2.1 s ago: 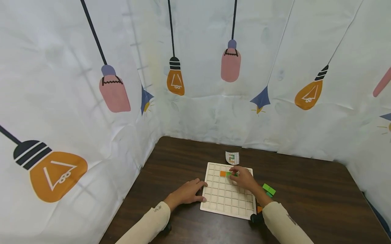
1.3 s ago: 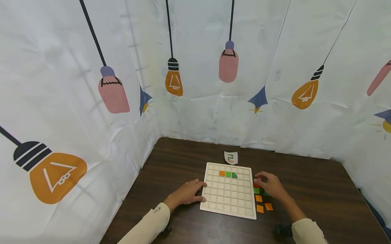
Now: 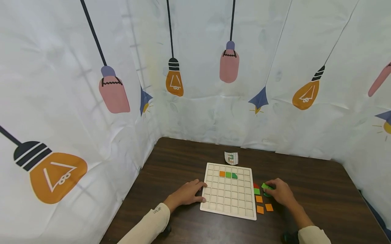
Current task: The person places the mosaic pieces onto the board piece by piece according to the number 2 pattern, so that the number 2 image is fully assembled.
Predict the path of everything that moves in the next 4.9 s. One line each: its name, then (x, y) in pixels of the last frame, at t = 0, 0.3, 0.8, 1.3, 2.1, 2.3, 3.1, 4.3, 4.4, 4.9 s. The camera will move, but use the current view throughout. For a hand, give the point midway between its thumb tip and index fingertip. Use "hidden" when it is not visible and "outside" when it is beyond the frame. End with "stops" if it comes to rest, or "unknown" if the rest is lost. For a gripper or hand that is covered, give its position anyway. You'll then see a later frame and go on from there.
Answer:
light green square tile: (265, 186) (265, 186) (265, 186) (265, 186) (264, 185) (264, 184) (256, 182) (241, 178) (240, 179) (237, 180)
right hand: (261, 189) (262, 189) (261, 188) (261, 189) (259, 186) (257, 186) (251, 185) (237, 181) (236, 181) (232, 183)

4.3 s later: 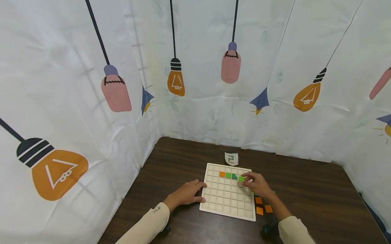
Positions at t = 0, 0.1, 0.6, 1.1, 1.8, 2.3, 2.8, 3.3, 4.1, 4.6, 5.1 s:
right hand: (237, 182) (235, 182) (232, 184) (229, 183) (230, 185) (230, 184) (229, 184) (251, 180) (259, 198) stops

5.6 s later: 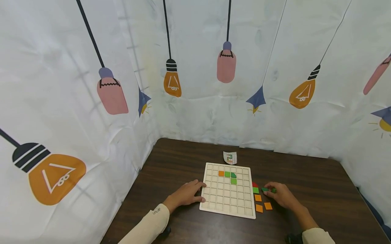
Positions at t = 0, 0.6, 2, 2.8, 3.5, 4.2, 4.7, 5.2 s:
dark green quarter-circle tile: (265, 190) (264, 185) (258, 185) (253, 185) (250, 185) (246, 186) (241, 186) (236, 186)
right hand: (260, 194) (259, 190) (252, 189) (247, 187) (245, 188) (241, 189) (235, 189) (231, 189)

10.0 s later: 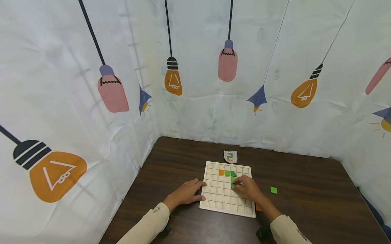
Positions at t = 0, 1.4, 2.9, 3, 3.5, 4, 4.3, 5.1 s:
light green square tile: (274, 190) (274, 190) (275, 190) (275, 190) (276, 192) (273, 188) (272, 188) (263, 186)
right hand: (227, 188) (270, 192) (269, 192) (269, 193) (268, 195) (268, 190) (266, 189) (258, 188)

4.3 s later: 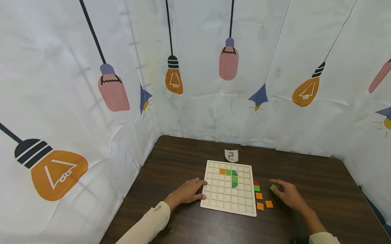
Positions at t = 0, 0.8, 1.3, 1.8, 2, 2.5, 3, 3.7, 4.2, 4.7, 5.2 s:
light green square tile: (273, 187) (264, 185) (252, 182) (243, 183) (240, 184) (233, 184) (230, 184) stops
right hand: (267, 188) (259, 187) (248, 185) (238, 186) (235, 187) (229, 187) (225, 187) stops

